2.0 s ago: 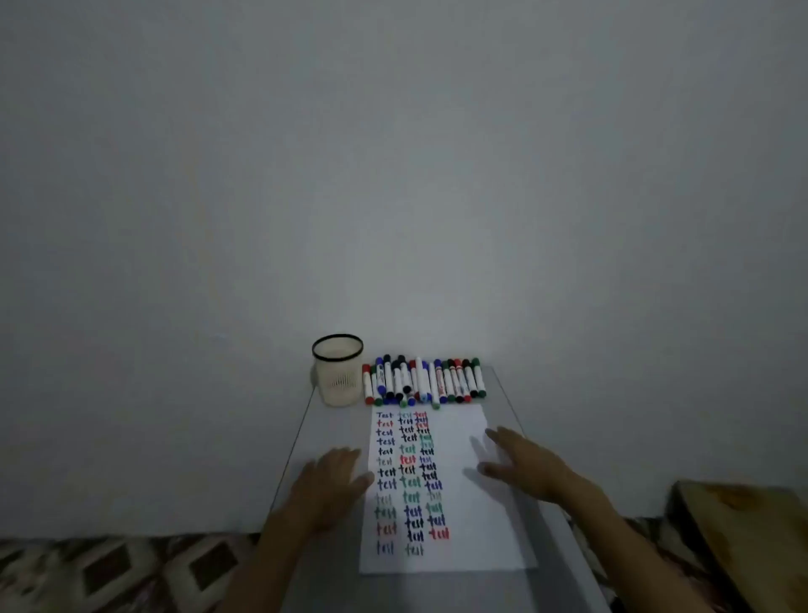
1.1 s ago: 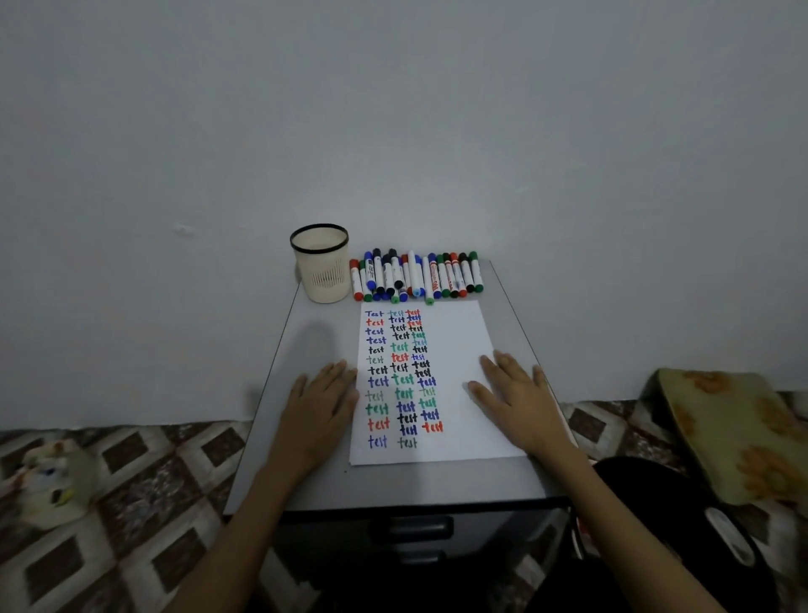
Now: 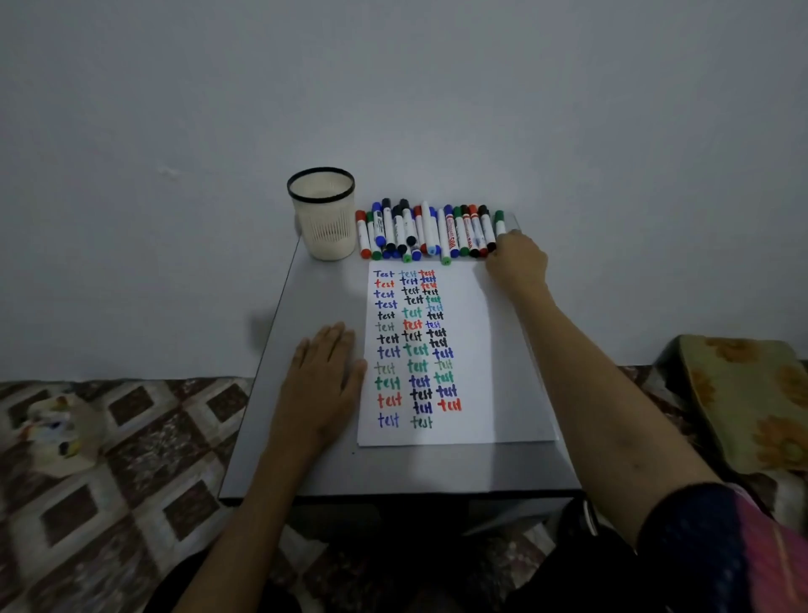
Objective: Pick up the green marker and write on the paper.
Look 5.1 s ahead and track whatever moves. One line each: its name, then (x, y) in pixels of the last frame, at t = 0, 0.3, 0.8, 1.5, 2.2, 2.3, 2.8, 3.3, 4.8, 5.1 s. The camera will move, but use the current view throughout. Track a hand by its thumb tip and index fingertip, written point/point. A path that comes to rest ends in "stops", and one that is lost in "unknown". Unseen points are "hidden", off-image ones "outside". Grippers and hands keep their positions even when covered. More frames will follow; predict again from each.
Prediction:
green marker: (501, 230) (505, 237) (511, 243) (497, 318) (486, 424) (492, 428) (540, 387) (500, 384) (487, 397) (491, 398)
green marker cap: (499, 216) (505, 221) (507, 227) (456, 323) hidden hidden hidden hidden hidden hidden
left hand: (361, 360)/(348, 324) (363, 361)/(348, 326) (363, 360)/(349, 327) (365, 359)/(350, 333) (465, 420)/(459, 448) (469, 417)/(466, 445) (354, 378)/(376, 373) (383, 411)/(379, 378) stops
right hand: (502, 251)/(504, 252) (519, 256)/(519, 249) (513, 263)/(524, 260) (542, 298)/(530, 297) (464, 375)/(462, 400) (472, 372)/(470, 403) (506, 344)/(523, 357) (444, 368)/(468, 376) (439, 390)/(465, 395) (443, 386)/(467, 391)

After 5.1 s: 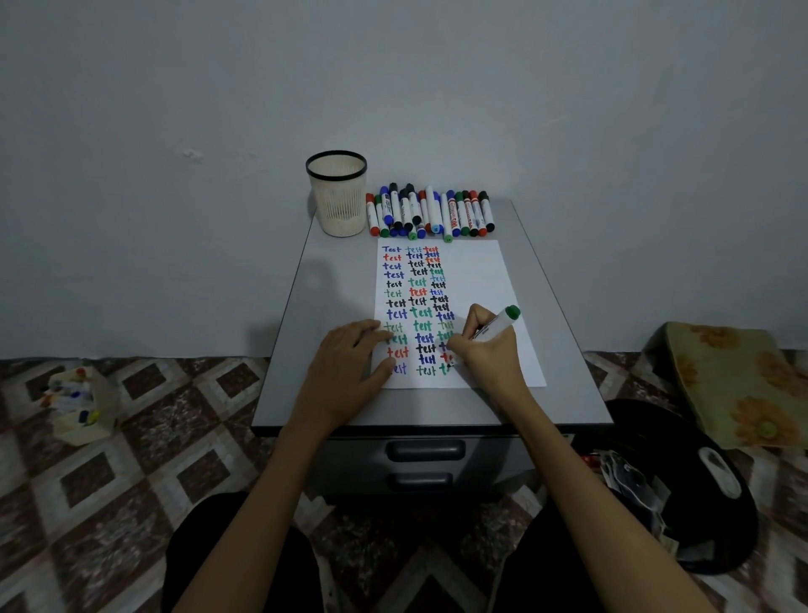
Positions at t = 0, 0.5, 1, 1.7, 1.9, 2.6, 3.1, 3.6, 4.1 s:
green marker: (487, 334) (489, 332) (496, 330) (511, 330) (486, 328) (451, 342) (448, 348) (443, 340) (439, 232)
green marker cap: hidden hidden hidden (358, 348) (360, 339) (388, 346) (403, 347) (401, 335) (415, 212)
left hand: (393, 358)/(387, 333) (393, 358)/(386, 333) (393, 358)/(387, 335) (356, 350)/(352, 327) (356, 347)/(353, 335) (383, 353)/(385, 331) (397, 350)/(401, 332) (397, 338)/(403, 324) (360, 322)/(343, 297)
right hand: (445, 339)/(466, 340) (448, 337)/(469, 340) (459, 335)/(478, 337) (467, 311)/(487, 322) (479, 303)/(467, 313) (431, 327)/(438, 336) (437, 354)/(436, 340) (434, 346)/(432, 336) (444, 247)/(446, 237)

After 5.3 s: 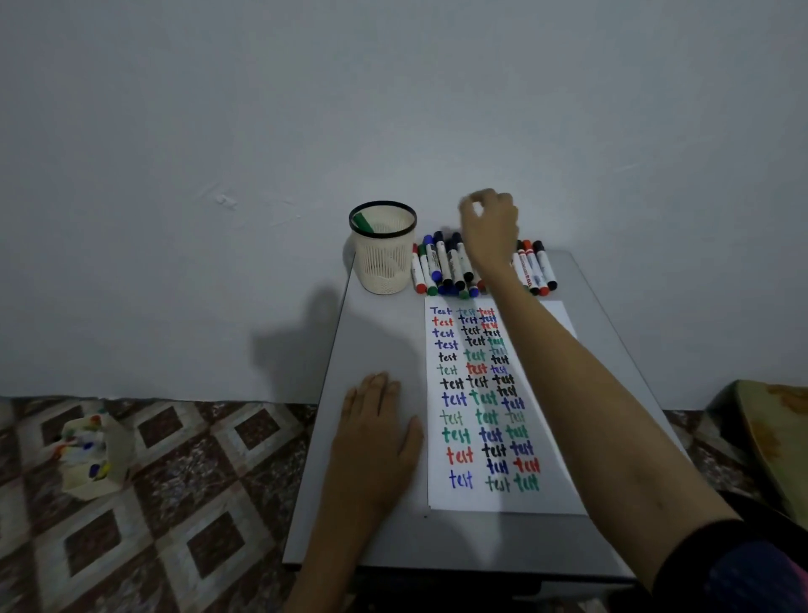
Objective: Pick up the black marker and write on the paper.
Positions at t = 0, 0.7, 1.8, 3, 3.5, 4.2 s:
black marker: (545, 265) (552, 271) (522, 462) (572, 459) (592, 461) (595, 306)
black marker cap: (538, 246) (548, 255) (463, 463) hidden hidden (420, 391)
left hand: (418, 415)/(395, 375) (417, 414)/(396, 372) (487, 476)/(480, 451) (548, 487)/(516, 525) (577, 516)/(541, 528) (432, 401)/(430, 380)
right hand: (467, 197)/(470, 198) (560, 279)/(558, 279) (510, 461)/(506, 439) (516, 467)/(557, 475) (531, 476)/(562, 479) (547, 301)/(562, 295)

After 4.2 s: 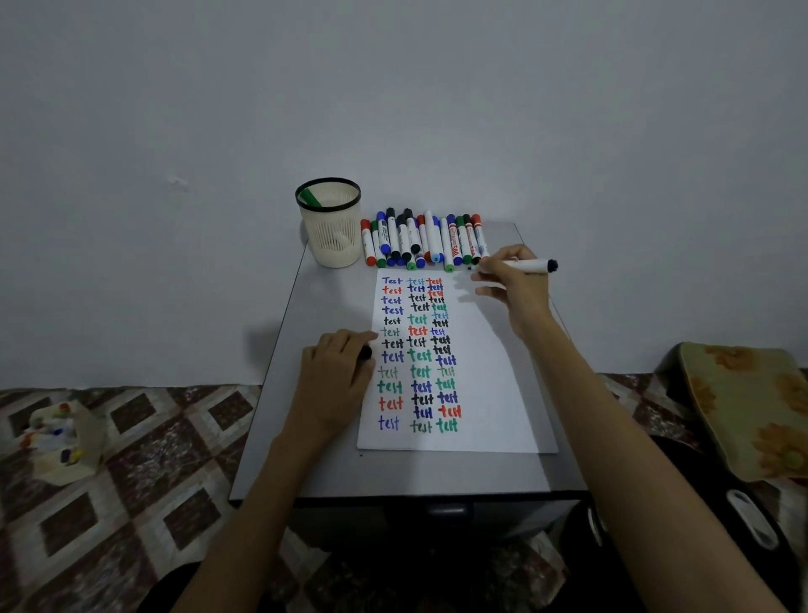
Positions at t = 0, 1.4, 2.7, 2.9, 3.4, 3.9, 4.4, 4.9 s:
black marker: (518, 267) (474, 251) (479, 251) (481, 249) (481, 249) (492, 245) (442, 319) (419, 343)
right hand: (478, 265)/(490, 259) (444, 266)/(453, 259) (452, 263)/(465, 253) (452, 260)/(465, 251) (456, 262)/(465, 253) (456, 236)/(477, 245) (437, 294)/(446, 314) (403, 337)/(404, 338)

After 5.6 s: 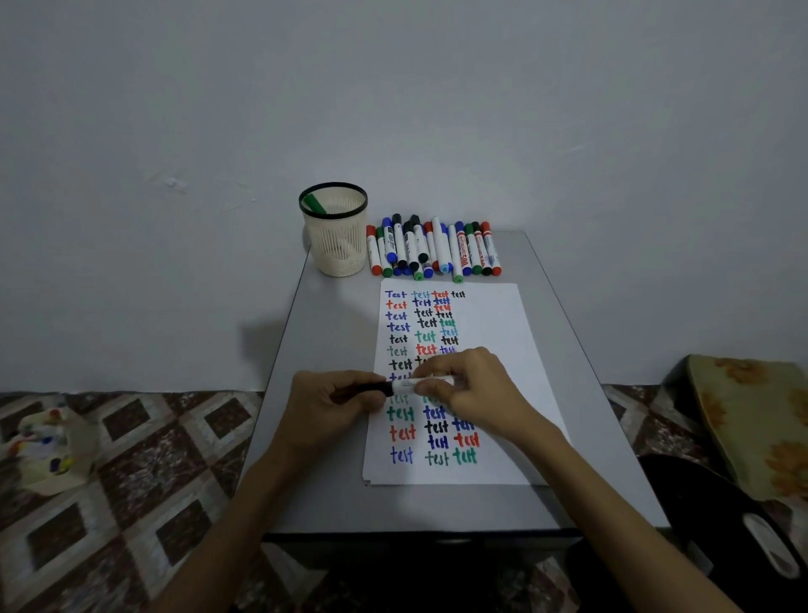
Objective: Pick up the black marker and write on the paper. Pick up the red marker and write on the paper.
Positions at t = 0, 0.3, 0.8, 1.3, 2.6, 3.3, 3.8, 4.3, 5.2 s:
black marker: (418, 384) (412, 389) (410, 273) (347, 157) (355, 210) stops
red marker: (491, 249) (491, 249) (491, 249) (491, 249) (505, 241) (422, 349) (431, 356) (436, 355) (502, 254)
black marker cap: (375, 389) (377, 393) (387, 258) (351, 122) (357, 199) stops
red marker cap: (485, 227) (485, 227) (485, 227) (485, 227) (487, 235) (376, 379) hidden hidden (378, 380)
left hand: (378, 394)/(384, 377) (379, 394)/(384, 375) (366, 359)/(344, 327) (368, 360)/(349, 325) (370, 364)/(350, 328) (399, 372)/(392, 348) (399, 379)/(402, 374) (403, 382)/(408, 354) (390, 385)/(390, 359)
right hand: (415, 379)/(409, 373) (415, 384)/(410, 384) (414, 282)/(403, 261) (344, 162)/(355, 102) (517, 251)/(523, 249) (425, 337)/(419, 339) (402, 363)/(412, 358) (407, 362)/(417, 354) (459, 270)/(478, 270)

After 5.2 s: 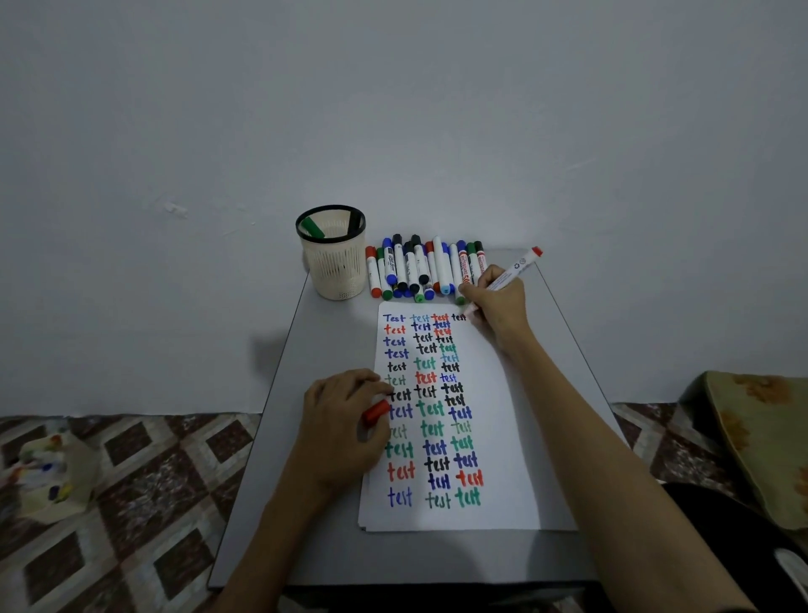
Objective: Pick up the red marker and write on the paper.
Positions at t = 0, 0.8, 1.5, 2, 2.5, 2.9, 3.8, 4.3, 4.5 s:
red marker: (504, 279) (491, 282) (494, 280) (497, 280) (500, 280) (497, 279) (460, 372) (448, 387) (440, 392)
left hand: (389, 417)/(389, 388) (390, 417)/(389, 389) (389, 416)/(389, 388) (390, 416)/(389, 388) (390, 416)/(389, 388) (389, 413)/(373, 394) (383, 402)/(380, 379) (374, 395)/(378, 382) (375, 400)/(378, 385)
right hand: (461, 291)/(481, 292) (456, 300)/(469, 297) (457, 299)/(474, 295) (462, 298)/(477, 294) (467, 296)/(480, 291) (466, 296)/(479, 292) (437, 341)/(450, 360) (435, 377)/(434, 374) (437, 389)/(437, 376)

